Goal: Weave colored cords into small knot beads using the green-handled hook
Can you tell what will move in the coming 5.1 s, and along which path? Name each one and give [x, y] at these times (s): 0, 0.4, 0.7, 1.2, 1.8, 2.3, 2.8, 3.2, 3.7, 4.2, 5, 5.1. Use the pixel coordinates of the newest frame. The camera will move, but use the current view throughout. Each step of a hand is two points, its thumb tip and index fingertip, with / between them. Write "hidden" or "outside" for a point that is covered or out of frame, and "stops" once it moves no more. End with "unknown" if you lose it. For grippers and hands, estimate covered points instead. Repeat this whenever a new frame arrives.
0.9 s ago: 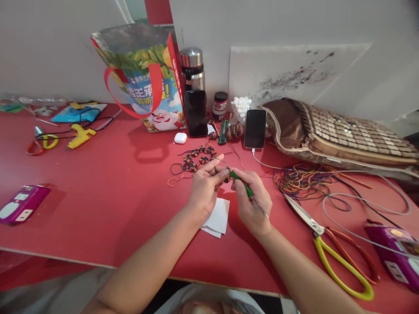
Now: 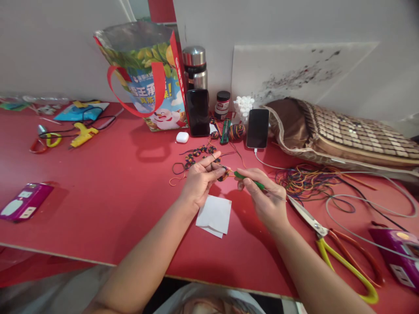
left hand: [229, 169]/[224, 152] [228, 167]/[222, 151] [228, 167]/[222, 152] [226, 166]/[219, 150] [225, 165]/[219, 151] [224, 166]/[219, 150] [223, 164]/[217, 147] [222, 165]/[216, 146] [224, 165]/[218, 148] [225, 165]/[218, 146] [229, 167]/[220, 144] [229, 169]/[220, 145]

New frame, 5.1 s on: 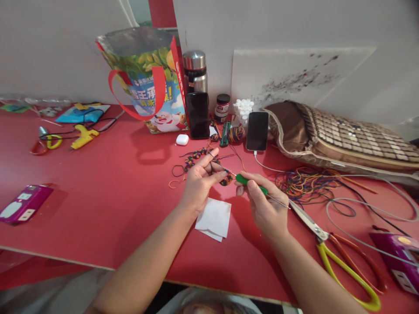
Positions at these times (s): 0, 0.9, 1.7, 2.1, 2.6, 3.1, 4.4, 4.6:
left hand: [229, 172]/[220, 148] [234, 172]/[218, 149] [235, 174]/[217, 149] [236, 175]/[216, 149] [233, 175]/[215, 152] [230, 175]/[215, 152] [226, 171]/[211, 149] [227, 172]/[212, 148]
right hand: [248, 183]/[240, 175] [251, 175]/[243, 171] [251, 175]/[244, 171] [247, 179]/[239, 174] [246, 185]/[240, 174] [251, 183]/[242, 175] stops

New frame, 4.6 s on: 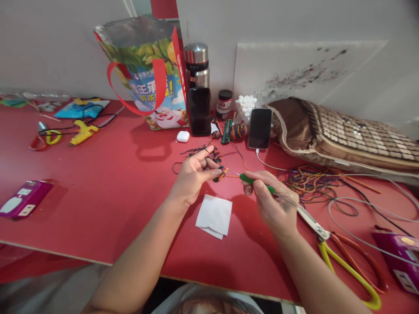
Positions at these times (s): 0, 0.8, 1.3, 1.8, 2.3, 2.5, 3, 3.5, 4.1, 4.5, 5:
multicolored cord knot bead with trailing cord: [221, 174] [216, 175] [215, 175] [214, 172] [214, 172] [220, 171] [227, 173] [226, 174] [230, 180] [229, 182] [229, 175]
left hand: [228, 169]/[213, 145] [224, 172]/[217, 145] [221, 171]/[220, 146] [220, 170]/[222, 147] [220, 168]/[224, 147] [228, 170]/[228, 146] [238, 171]/[229, 145] [239, 172]/[228, 143] [237, 170]/[232, 152] [237, 176]/[233, 157] [230, 168]/[222, 147]
right hand: [255, 183]/[247, 174] [254, 183]/[246, 176] [254, 183]/[247, 176] [252, 184]/[245, 178] [252, 184]/[244, 179] [259, 179]/[250, 176] [264, 171]/[253, 169] [263, 171]/[253, 170] [255, 172]/[249, 169] [249, 174]/[245, 171] [251, 173]/[246, 169]

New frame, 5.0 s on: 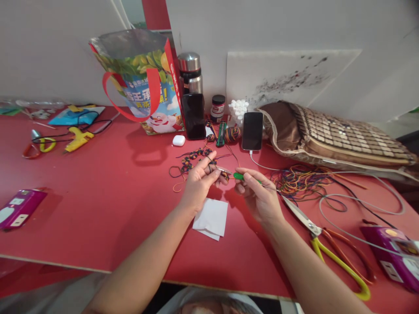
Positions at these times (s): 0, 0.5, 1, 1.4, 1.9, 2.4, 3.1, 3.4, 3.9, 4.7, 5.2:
green-handled crochet hook: [247, 179] [246, 180] [247, 185] [262, 185] [254, 191] [256, 193] [269, 186] [269, 187] [255, 188] [247, 185] [244, 187]
multicolored cord knot bead with trailing cord: [224, 177] [222, 179] [230, 182] [242, 182] [239, 195] [240, 196] [249, 188] [249, 188] [239, 185] [230, 181] [227, 181]
left hand: [224, 170]/[216, 150] [222, 169]/[206, 144] [239, 179]/[218, 148] [235, 173]/[233, 158] [218, 161]/[218, 161] [216, 162]/[215, 162] [245, 194]/[234, 195] [246, 186]/[242, 188] [236, 174]/[232, 179] [237, 175]/[232, 159] [233, 174]/[226, 157]
right hand: [244, 175]/[239, 170] [241, 176]/[236, 172] [234, 182]/[232, 172] [245, 177]/[242, 166] [232, 187]/[231, 187] [234, 188]/[233, 189] [244, 180]/[248, 176] [245, 180]/[248, 176] [238, 179]/[235, 176] [241, 184]/[234, 175] [239, 188]/[233, 174]

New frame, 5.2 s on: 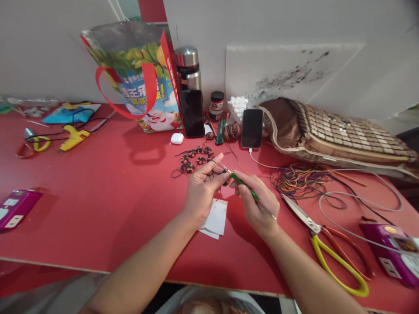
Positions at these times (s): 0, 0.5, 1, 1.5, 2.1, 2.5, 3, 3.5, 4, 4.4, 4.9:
green-handled crochet hook: [244, 186] [249, 184] [249, 184] [245, 185] [251, 182] [257, 183] [254, 184] [248, 188] [254, 185] [257, 184] [254, 187]
multicolored cord knot bead with trailing cord: [227, 180] [226, 179] [222, 179] [227, 181] [220, 182] [217, 181] [220, 183] [226, 184] [221, 186] [219, 185] [223, 184]
left hand: [232, 173]/[225, 155] [232, 172]/[228, 157] [229, 171]/[224, 156] [232, 173]/[226, 157] [227, 177]/[225, 158] [224, 177]/[224, 157] [228, 179]/[226, 157] stops
right hand: [239, 187]/[233, 172] [246, 183]/[236, 172] [247, 181]/[236, 174] [239, 187]/[233, 173] [250, 182]/[242, 173] [257, 180]/[247, 174] [251, 182]/[242, 175] [244, 188]/[236, 174] [253, 182]/[243, 177] [257, 181]/[247, 175] [248, 185]/[241, 177]

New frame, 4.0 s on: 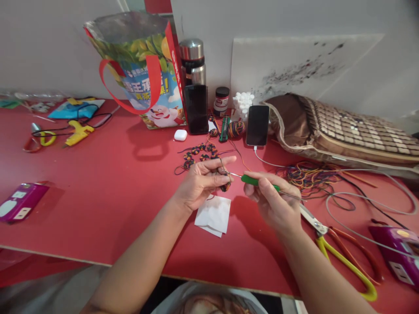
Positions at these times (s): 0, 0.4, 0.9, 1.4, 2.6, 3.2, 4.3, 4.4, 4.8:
green-handled crochet hook: [261, 183] [263, 182] [260, 185] [246, 189] [263, 186] [266, 190] [262, 186] [259, 182] [256, 179]
multicolored cord knot bead with trailing cord: [225, 183] [223, 182] [227, 181] [230, 180] [222, 182] [217, 186] [227, 188] [230, 186] [230, 174]
left hand: [234, 180]/[234, 159] [232, 177]/[233, 158] [235, 176]/[232, 153] [240, 173]/[233, 153] [229, 176]/[232, 156] [221, 180]/[236, 165] [230, 188]/[242, 174] [235, 182]/[240, 164] [235, 171]/[235, 158]
right hand: [259, 180]/[249, 175] [264, 179]/[253, 173] [253, 183]/[246, 175] [240, 189]/[237, 171] [253, 185]/[248, 176] [254, 187]/[247, 183] [260, 185]/[252, 183] [258, 179]/[250, 175] [251, 176]/[246, 170]

